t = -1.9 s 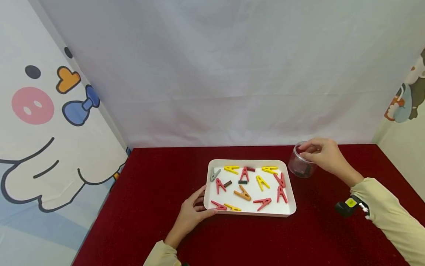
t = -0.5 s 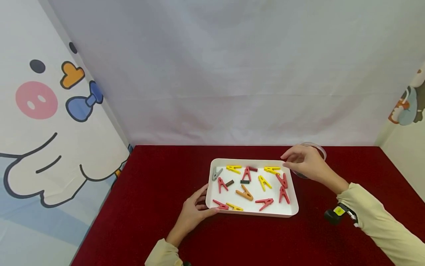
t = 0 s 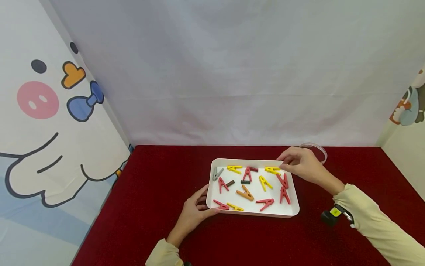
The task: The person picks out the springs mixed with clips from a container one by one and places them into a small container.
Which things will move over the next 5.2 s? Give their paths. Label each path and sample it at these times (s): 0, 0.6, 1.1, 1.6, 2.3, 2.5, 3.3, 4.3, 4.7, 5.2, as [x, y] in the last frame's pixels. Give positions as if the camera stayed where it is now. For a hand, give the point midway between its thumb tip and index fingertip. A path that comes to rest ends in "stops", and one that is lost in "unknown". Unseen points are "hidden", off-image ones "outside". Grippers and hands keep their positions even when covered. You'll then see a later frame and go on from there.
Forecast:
right hand: [273, 162] [268, 166] [262, 169] [256, 172] [250, 174] [248, 175] [240, 180] stops

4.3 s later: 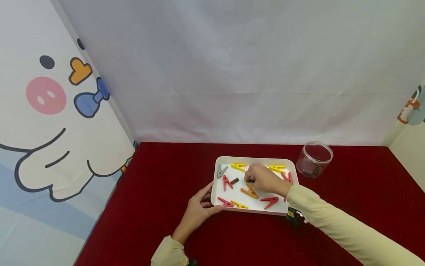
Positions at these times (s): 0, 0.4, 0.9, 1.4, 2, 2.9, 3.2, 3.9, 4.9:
dark green spring: [250, 180] [251, 182] [252, 183] [255, 181] [260, 178] [263, 177] [265, 177] [270, 175] [279, 171]
right hand: [244, 179] [246, 180] [247, 180] [248, 178] [254, 176] [257, 175] [259, 175] [264, 174] [273, 171]

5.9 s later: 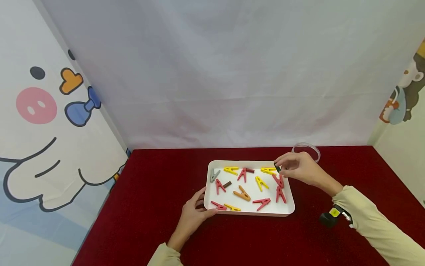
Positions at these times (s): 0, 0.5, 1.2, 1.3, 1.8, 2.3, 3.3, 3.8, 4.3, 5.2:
dark green spring: [278, 168] [282, 166] [287, 163] [288, 162] [294, 159] [299, 155] [305, 153] [304, 153] [304, 153] hidden
right hand: [271, 168] [275, 166] [280, 163] [281, 162] [287, 159] [291, 156] [295, 152] [295, 151] [295, 152] [291, 151]

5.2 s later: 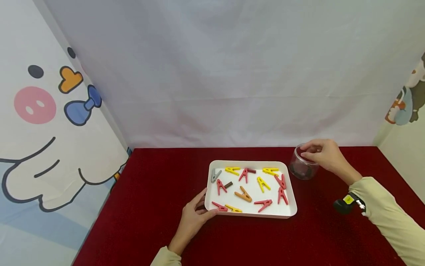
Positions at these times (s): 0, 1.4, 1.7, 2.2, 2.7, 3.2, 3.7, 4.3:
right hand: [293, 151] [265, 163] [261, 165] [254, 169] [250, 170] stops

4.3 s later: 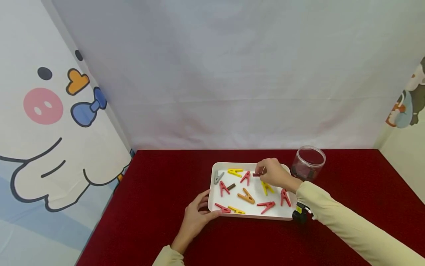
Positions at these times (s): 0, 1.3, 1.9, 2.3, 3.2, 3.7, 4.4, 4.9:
dark red spring: [256, 174] [270, 176] [275, 171] [279, 169] [289, 163] [297, 159] [305, 155] [309, 155]
right hand: [253, 174] [265, 175] [271, 171] [274, 169] [284, 163] [291, 159] [298, 156] [300, 153]

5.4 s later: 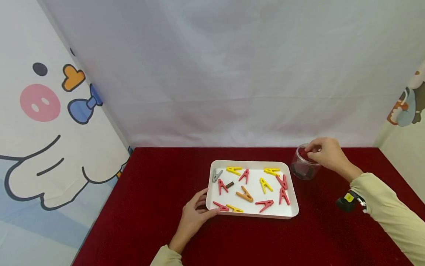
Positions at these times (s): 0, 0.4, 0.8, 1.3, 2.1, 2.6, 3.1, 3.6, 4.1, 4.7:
left hand: [211, 195] [212, 195] [212, 194] [209, 198] [210, 199] [207, 202] [207, 203] [207, 203] [211, 196] [209, 200]
right hand: [299, 152] [297, 153] [297, 153] [291, 158] [276, 164] [267, 173] [256, 177] [247, 180] [242, 175] [232, 182]

